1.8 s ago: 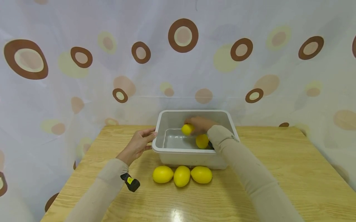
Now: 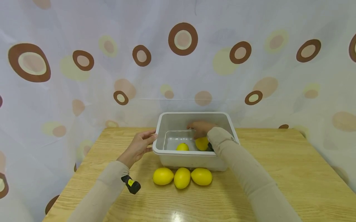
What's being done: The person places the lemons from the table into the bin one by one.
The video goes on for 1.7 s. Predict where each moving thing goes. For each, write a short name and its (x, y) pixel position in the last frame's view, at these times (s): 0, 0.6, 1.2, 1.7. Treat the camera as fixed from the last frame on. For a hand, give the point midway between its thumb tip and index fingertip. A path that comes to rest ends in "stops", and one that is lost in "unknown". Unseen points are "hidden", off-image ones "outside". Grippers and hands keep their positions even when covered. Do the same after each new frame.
right hand: (194, 133) (190, 126) (194, 116) (205, 127)

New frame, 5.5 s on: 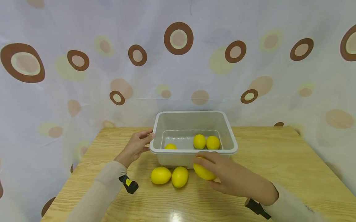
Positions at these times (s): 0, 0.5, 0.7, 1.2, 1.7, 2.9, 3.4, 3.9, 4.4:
yellow lemon: (205, 170) (196, 145) (194, 133) (188, 109) (187, 110) (187, 129) (187, 131) (186, 134) (184, 139)
right hand: (204, 170) (193, 145) (193, 133) (188, 110) (189, 111) (191, 129) (191, 132) stops

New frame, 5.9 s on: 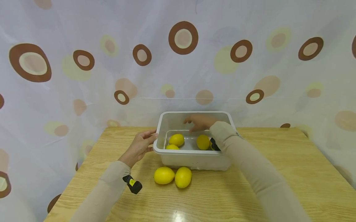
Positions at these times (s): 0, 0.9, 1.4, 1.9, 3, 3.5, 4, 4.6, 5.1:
yellow lemon: (183, 178) (183, 178) (183, 178) (183, 178) (181, 180) (184, 181) (186, 182) (187, 190) (186, 193)
right hand: (191, 127) (199, 114) (200, 132) (195, 160) (184, 182) (186, 182) (187, 183) (188, 187) (187, 191)

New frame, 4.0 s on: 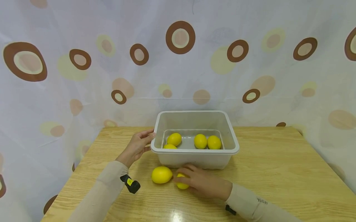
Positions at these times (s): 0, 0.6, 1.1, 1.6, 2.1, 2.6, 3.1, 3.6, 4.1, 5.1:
yellow lemon: (183, 181) (184, 189) (183, 192) (182, 183) (187, 153) (190, 124) (190, 109) (191, 115) (187, 124) (187, 130)
right hand: (185, 182) (186, 186) (184, 190) (183, 182) (188, 153) (191, 125) (191, 110) (192, 116) (189, 125) (190, 130)

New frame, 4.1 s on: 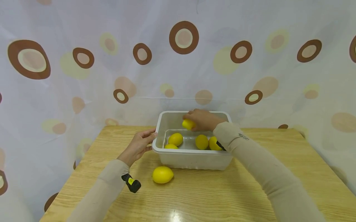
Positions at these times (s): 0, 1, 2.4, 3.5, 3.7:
yellow lemon: (189, 124) (189, 130) (189, 144) stops
right hand: (191, 125) (192, 130) (194, 132) (192, 126) (192, 122)

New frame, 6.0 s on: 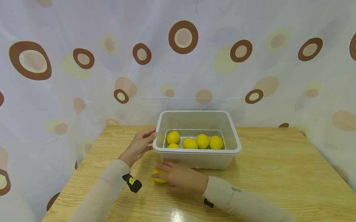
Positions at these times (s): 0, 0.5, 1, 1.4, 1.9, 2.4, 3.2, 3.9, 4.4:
yellow lemon: (161, 175) (160, 176) (161, 178) (162, 180) (168, 183) (174, 172) (183, 124) (191, 116) (192, 128)
right hand: (164, 179) (165, 179) (165, 179) (166, 181) (170, 185) (177, 173) (185, 127) (192, 118) (193, 128)

